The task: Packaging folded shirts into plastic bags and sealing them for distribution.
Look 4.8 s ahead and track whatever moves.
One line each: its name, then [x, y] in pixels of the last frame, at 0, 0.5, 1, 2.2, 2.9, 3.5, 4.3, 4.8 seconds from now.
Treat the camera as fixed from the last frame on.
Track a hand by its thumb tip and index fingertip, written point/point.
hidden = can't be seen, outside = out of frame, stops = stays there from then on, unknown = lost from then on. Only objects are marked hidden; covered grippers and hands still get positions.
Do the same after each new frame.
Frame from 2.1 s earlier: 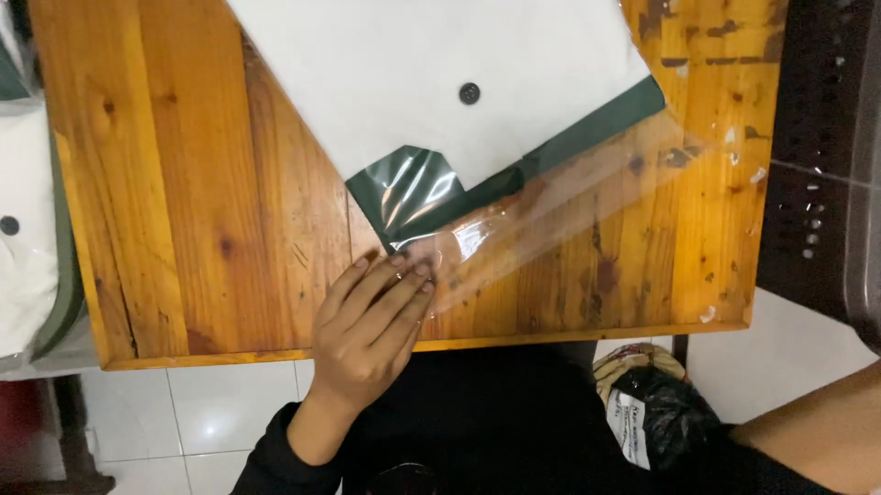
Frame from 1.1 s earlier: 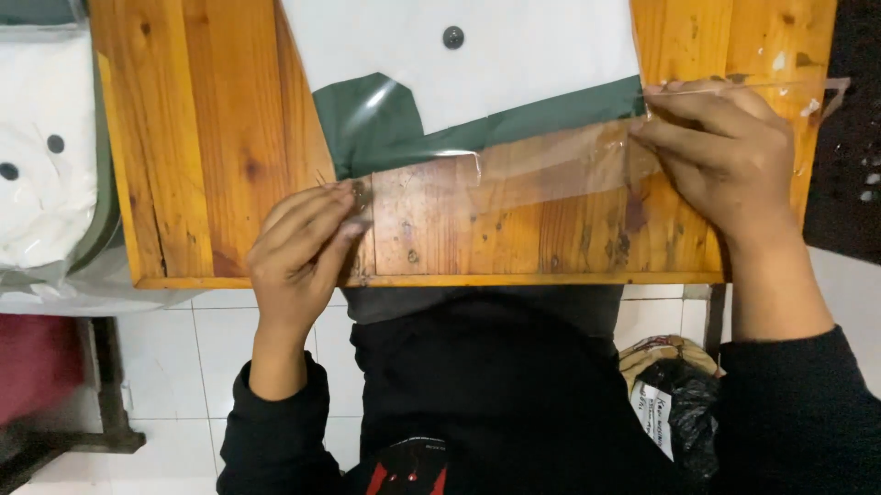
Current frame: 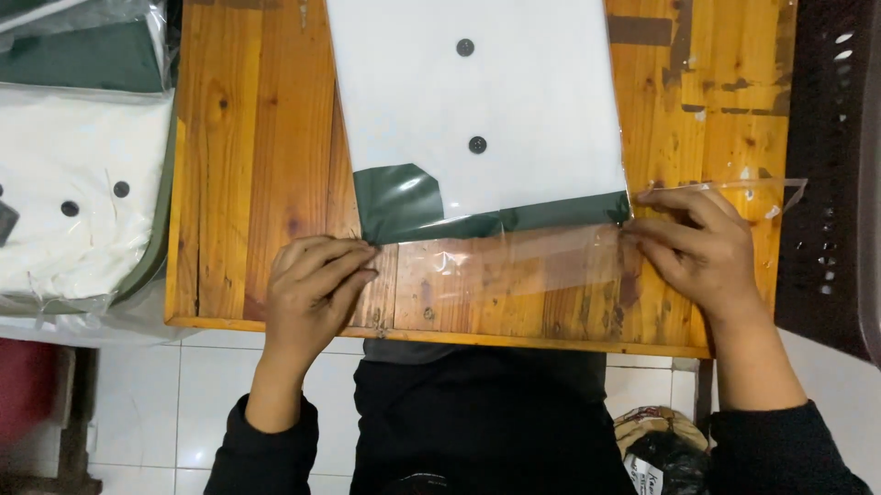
bagged white and green folded shirt: [479, 103] [475, 98] [472, 91] [473, 88] [475, 89] [474, 84] [472, 67] [468, 60]
thin clear adhesive backing strip: [754, 182] [757, 166] [762, 187] [773, 213] [772, 211] [759, 205] [743, 198] [743, 198]
left hand: [374, 268]/[374, 257] [363, 258]/[366, 252] [354, 253]/[354, 248] [349, 227]/[354, 222] [347, 229]/[356, 233] [340, 197]/[346, 215] [456, 178]/[428, 106] [423, 162]/[386, 96]
right hand: [636, 223]/[629, 225] [633, 227]/[634, 216] [637, 227]/[635, 229] [633, 196]/[630, 192] [625, 186]/[630, 199] [624, 187]/[629, 200] [535, 141]/[544, 71] [525, 138]/[535, 76]

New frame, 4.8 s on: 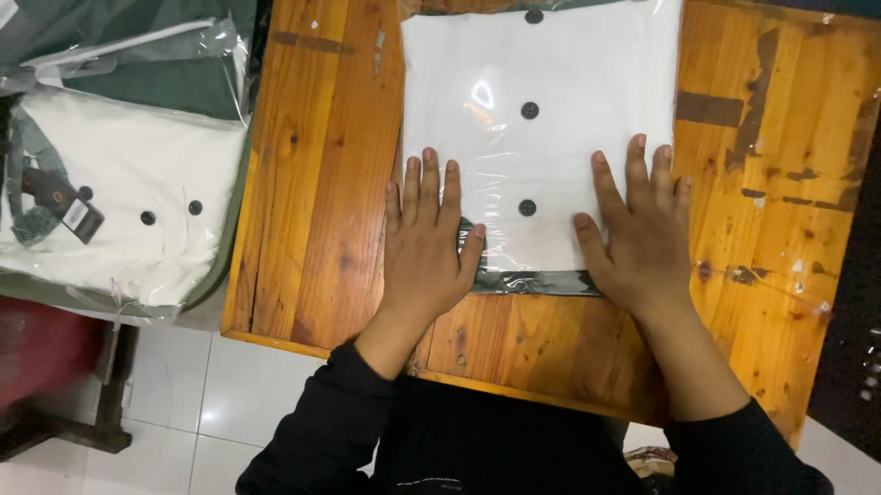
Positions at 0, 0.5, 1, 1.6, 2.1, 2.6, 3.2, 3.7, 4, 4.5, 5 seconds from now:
bagged white and green folded shirt: [537, 144] [544, 280] [546, 285] [544, 266] [545, 265] [542, 257] [530, 276] [539, 275] [565, 238] [567, 345] [561, 285]
left hand: [479, 227]/[453, 164] [477, 366]/[446, 283] [531, 184]/[522, 127] [534, 180]/[519, 123] [534, 179]/[518, 121] [461, 168]/[461, 112] [414, 181]/[413, 157] [418, 215]/[402, 201] [430, 189]/[432, 170] [395, 361]/[393, 397] [446, 281]/[430, 220]
right hand: [581, 217]/[598, 156] [600, 361]/[615, 298] [569, 175]/[578, 118] [564, 171]/[568, 121] [562, 173]/[567, 120] [623, 174]/[628, 121] [728, 173]/[735, 160] [655, 234]/[658, 221] [712, 189]/[749, 160] [736, 408]/[757, 430] [676, 340]/[661, 342]

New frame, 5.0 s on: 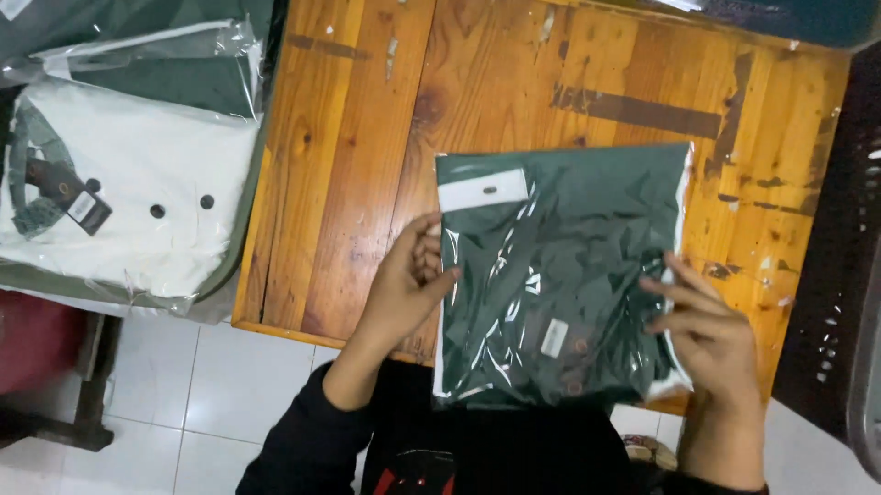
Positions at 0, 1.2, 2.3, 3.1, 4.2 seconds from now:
bagged white and green folded shirt: [557, 275] [543, 191] [526, 211] outside outside
bagged green shirt with tag: [117, 14] outside outside hidden hidden
left hand: [454, 270]/[439, 213] [264, 36]/outside [407, 181]/[398, 175] outside outside
right hand: [662, 324]/[648, 327] [550, 213]/[568, 167] [604, 265]/[649, 227] outside outside

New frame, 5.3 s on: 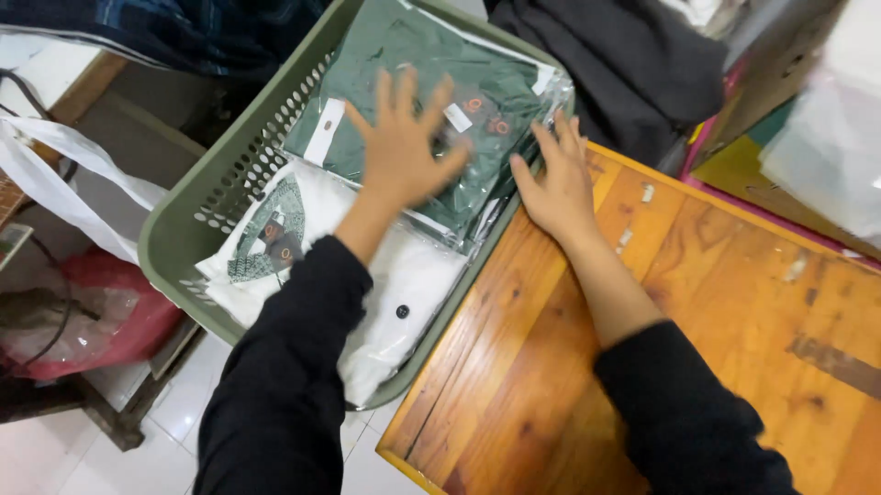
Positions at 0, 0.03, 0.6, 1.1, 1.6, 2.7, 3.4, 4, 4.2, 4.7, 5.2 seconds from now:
folded green shirt with white trim: hidden hidden outside outside outside outside [755, 400] [726, 401] [730, 404] [763, 410] [772, 413]
clear plastic bag: hidden hidden outside outside outside outside [730, 390] [704, 392] [705, 393] [731, 390] [753, 401]
left hand: [474, 135]/[451, 73] [482, 161]/[468, 100] [610, 358]/[621, 290] [741, 409]/[776, 417] outside outside [774, 456]/[754, 395] [734, 365]/[754, 298] [735, 366]/[756, 301] [737, 361]/[752, 299] [747, 360]/[754, 293]
right hand: [515, 159]/[531, 127] [520, 179]/[535, 143] outside outside outside outside outside outside outside outside outside

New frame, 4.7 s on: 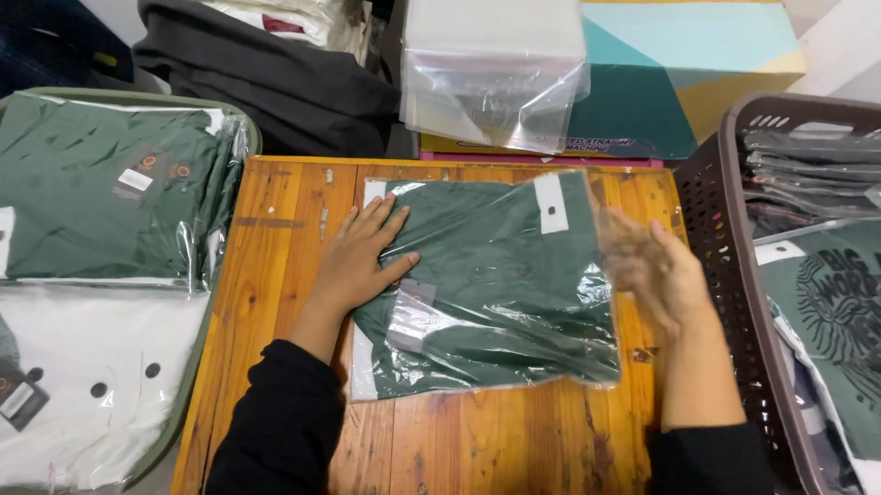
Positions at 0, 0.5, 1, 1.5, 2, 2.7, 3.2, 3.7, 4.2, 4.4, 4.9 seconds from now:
folded green shirt with white trim: [482, 286] [482, 284] [482, 287] [478, 286] [506, 278] [471, 268] [548, 250] [559, 270] [553, 275] stops
clear plastic bag: [485, 286] [503, 285] [497, 288] [493, 287] [492, 281] [453, 269] [358, 254] [311, 264] [310, 179] [434, 261] [492, 311]
left hand: [417, 258]/[410, 212] [414, 254]/[406, 207] [416, 256]/[408, 209] [415, 259]/[407, 209] [393, 265]/[385, 211] [318, 239]/[310, 240] [245, 240]/[233, 235] [156, 269]/[160, 224] [268, 225]/[249, 173] [393, 294]/[393, 218] [263, 233]/[375, 246]
right hand: [653, 217]/[613, 206] [670, 249]/[733, 182] [611, 263]/[618, 259] [570, 272]/[591, 288] [629, 257]/[631, 254] [575, 270]/[575, 239] [613, 259]/[646, 208] [529, 287]/[535, 236] [510, 279]/[493, 260] [560, 249]/[530, 239] [585, 313]/[551, 288]

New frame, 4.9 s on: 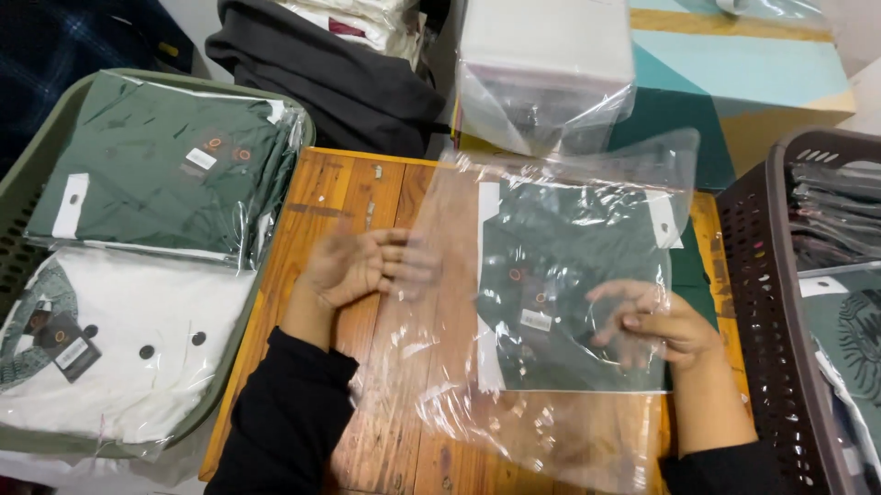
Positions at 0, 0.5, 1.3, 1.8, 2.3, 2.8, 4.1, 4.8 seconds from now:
clear plastic bag: [537, 309] [503, 282] [546, 295] [508, 286] [503, 281] [501, 279] [498, 270] [499, 265]
left hand: [326, 213]/[423, 238] [390, 234]/[379, 193] [368, 281]/[365, 271] [405, 221]/[390, 208] [469, 338]/[474, 281] [435, 349]/[453, 284] [409, 331]/[427, 315] [399, 320]/[408, 311]
right hand: [625, 322]/[591, 295] [628, 264]/[632, 214] [782, 303]/[793, 301] [602, 252]/[612, 217] [558, 304]/[556, 267] [565, 357]/[548, 317] [606, 352]/[580, 327] [608, 330]/[605, 326]

